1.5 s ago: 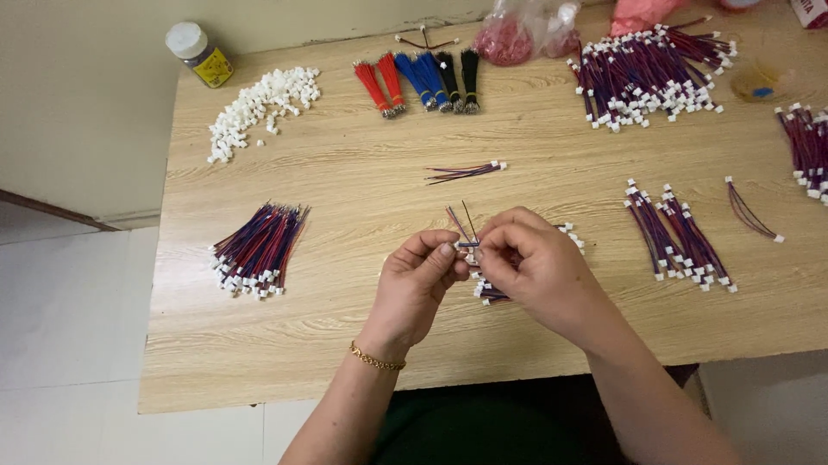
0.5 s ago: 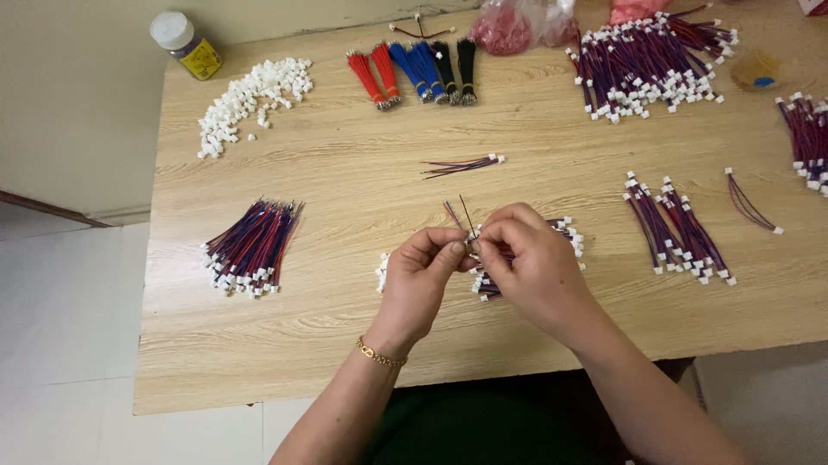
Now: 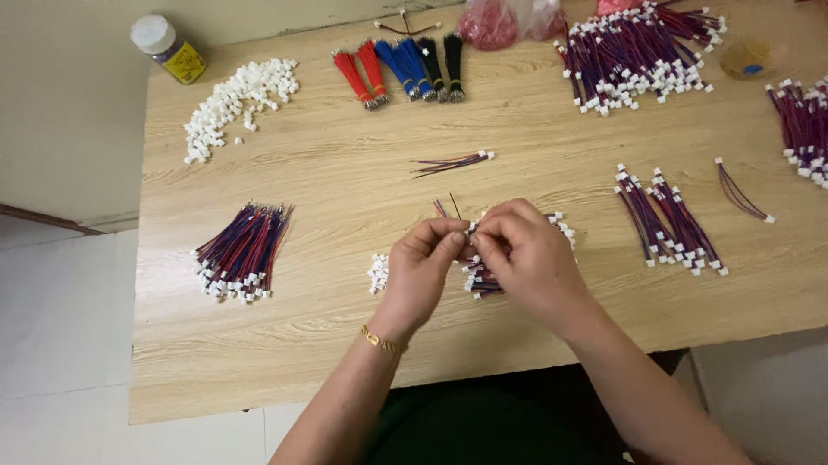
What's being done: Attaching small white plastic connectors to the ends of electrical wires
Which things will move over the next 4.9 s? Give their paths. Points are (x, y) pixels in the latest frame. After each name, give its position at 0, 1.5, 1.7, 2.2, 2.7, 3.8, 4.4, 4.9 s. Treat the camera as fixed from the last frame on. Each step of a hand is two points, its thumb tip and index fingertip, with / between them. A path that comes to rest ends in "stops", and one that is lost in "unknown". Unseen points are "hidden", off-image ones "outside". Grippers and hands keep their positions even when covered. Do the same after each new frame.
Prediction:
three-wire cable with white plug: hidden (472, 255) (472, 250) (461, 247) (456, 247) (459, 237) (441, 260) (442, 279)
left hand: (460, 236)/(463, 222) (472, 253)/(481, 247) (464, 255)/(472, 253) (433, 253)/(435, 257) (457, 249)/(453, 244) (445, 235)/(446, 231) (426, 263)/(429, 260) (363, 265)/(360, 253)
right hand: (482, 239)/(483, 242) (482, 265)/(480, 240) (492, 257)/(488, 239) (503, 233)/(503, 209) (463, 250)/(462, 253) (463, 242)/(461, 253) (448, 261)/(441, 254) (438, 282)/(437, 282)

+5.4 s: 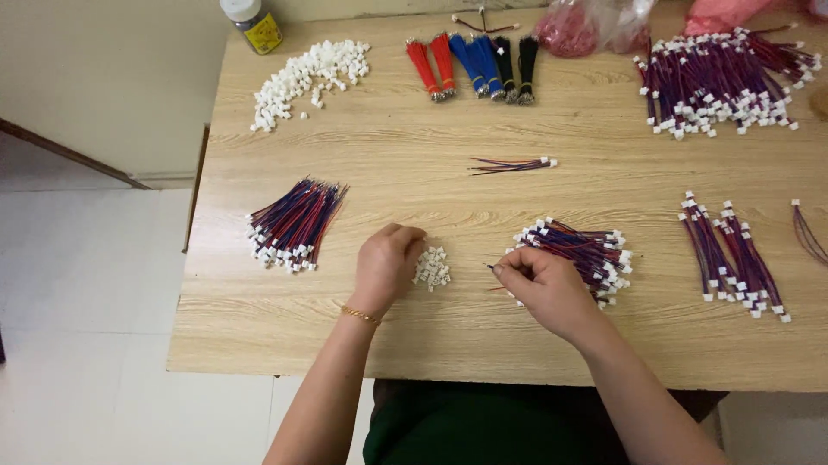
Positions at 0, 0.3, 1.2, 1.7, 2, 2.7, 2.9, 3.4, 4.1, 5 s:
three-wire cable with white plug: (505, 273) (512, 262) (522, 261) (523, 262) (524, 265) (518, 248) (516, 246) (517, 244) (520, 249) hidden
small white plastic connector: hidden (478, 242) (500, 253) (501, 250) (502, 253) (499, 241) (497, 240) (499, 242) (513, 244) hidden
left hand: (422, 244)/(423, 237) (475, 251)/(473, 235) (503, 258)/(502, 242) (497, 256)/(499, 240) (497, 258)/(501, 243) (495, 249)/(499, 235) (492, 246)/(496, 231) (494, 248)/(499, 232) (507, 250)/(510, 235) (485, 224)/(487, 202)
right hand: (502, 274)/(499, 276) (512, 265)/(508, 270) (527, 262)/(527, 275) (529, 262)/(530, 275) (533, 260)/(533, 271) (534, 247)/(522, 250) (530, 255)/(522, 250) (532, 251)/(534, 250) (523, 245)/(531, 247) (559, 176)/(562, 165)

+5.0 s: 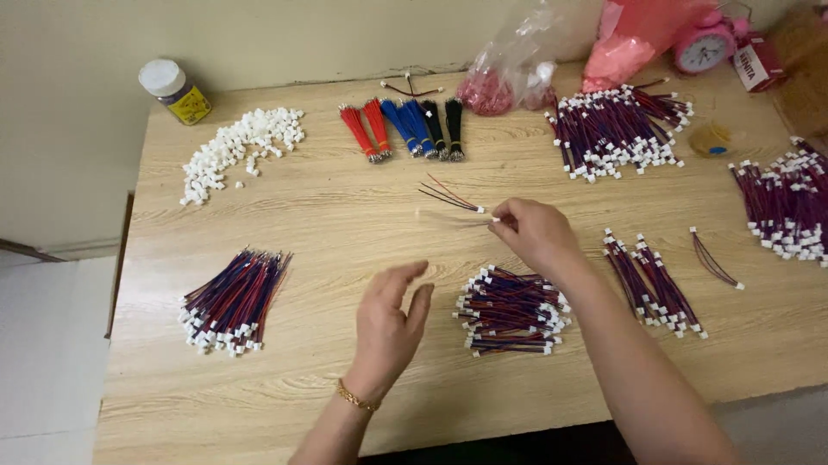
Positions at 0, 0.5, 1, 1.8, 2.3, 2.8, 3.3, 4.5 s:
three-wire cable with white plug: (463, 221) (498, 292) (504, 313) (509, 287) (468, 306) (469, 303) (449, 310) (471, 312)
left hand: (430, 288)/(430, 267) (494, 300)/(505, 289) (507, 326)/(511, 302) (449, 303)/(451, 312) (458, 310)/(462, 303) (451, 303)/(453, 300) (436, 308)/(436, 308) (419, 298)/(418, 286)
right hand: (494, 230)/(495, 219) (516, 298)/(511, 282) (519, 317)/(513, 303) (567, 284)/(570, 255) (473, 311)/(471, 313) (478, 312)/(473, 312) (454, 307)/(454, 308) (473, 321)/(470, 325)

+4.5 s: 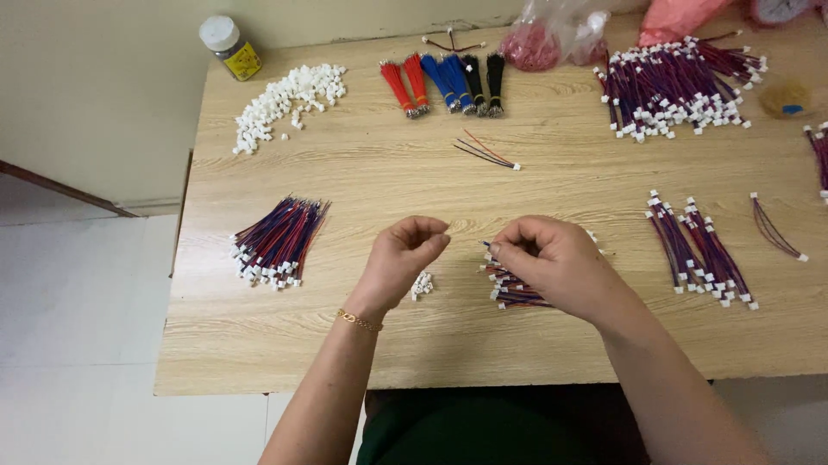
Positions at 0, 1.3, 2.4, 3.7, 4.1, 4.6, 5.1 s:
small white plastic connector: (448, 232) (481, 250) (481, 253) (487, 247) (482, 243) (486, 245) (479, 235)
left hand: (447, 243)/(447, 232) (475, 251)/(482, 238) (475, 252)/(481, 240) (482, 250)/(486, 241) (475, 242)/(480, 235) (480, 244)/(485, 236) (473, 236)/(480, 227)
right hand: (497, 257)/(494, 262) (502, 258)/(513, 267) (503, 261)/(507, 270) (501, 254)/(501, 261) (496, 249)/(497, 256) (496, 250)/(498, 257) (503, 249)/(508, 250)

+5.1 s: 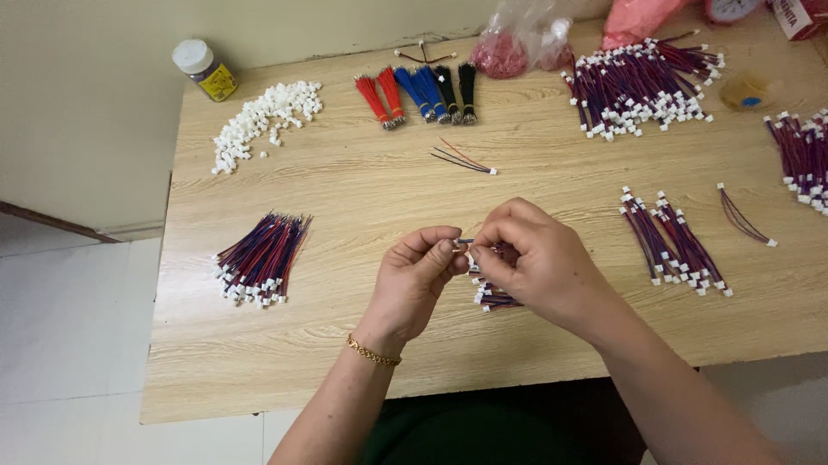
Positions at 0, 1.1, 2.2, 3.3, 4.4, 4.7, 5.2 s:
three-wire cable with white plug: (470, 243) (497, 240) hidden hidden hidden hidden hidden
three-wire cable with white plug: (463, 159) (463, 159) (493, 225) (463, 240) (431, 243) (441, 244) (451, 250)
small white plastic connector: (455, 242) (481, 237) hidden hidden hidden hidden hidden
left hand: (449, 242)/(456, 233) (475, 250)/(478, 241) (475, 233)/(484, 228) (450, 245)/(458, 239) (401, 241)/(403, 229) (410, 270)/(403, 261) (429, 246)/(426, 236)
right hand: (476, 254)/(481, 254) (494, 232)/(494, 225) (511, 222)/(513, 217) (472, 242)/(470, 248) (439, 242)/(437, 241) (446, 252)/(447, 254) (456, 256)/(459, 257)

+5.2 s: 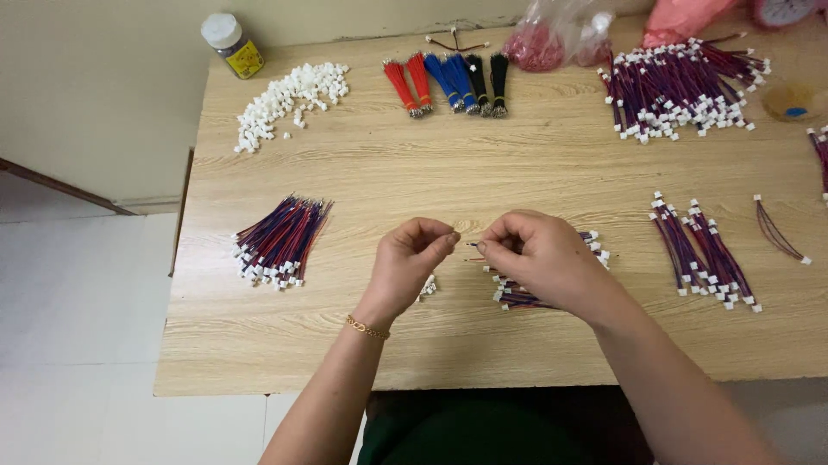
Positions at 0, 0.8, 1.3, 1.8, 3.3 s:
three-wire cable with white plug: (481, 249) (496, 253) (496, 252) (499, 256) (502, 237)
small white plastic connector: (455, 235) (479, 247) (482, 249) (487, 252) (485, 235)
left hand: (454, 242)/(451, 232) (473, 248)/(478, 238) (477, 251)/(479, 238) (483, 253)/(487, 241) (480, 236)/(485, 227)
right hand: (485, 255)/(487, 257) (505, 259)/(508, 263) (506, 251)/(508, 254) (509, 262)/(511, 262) (511, 241)/(517, 245)

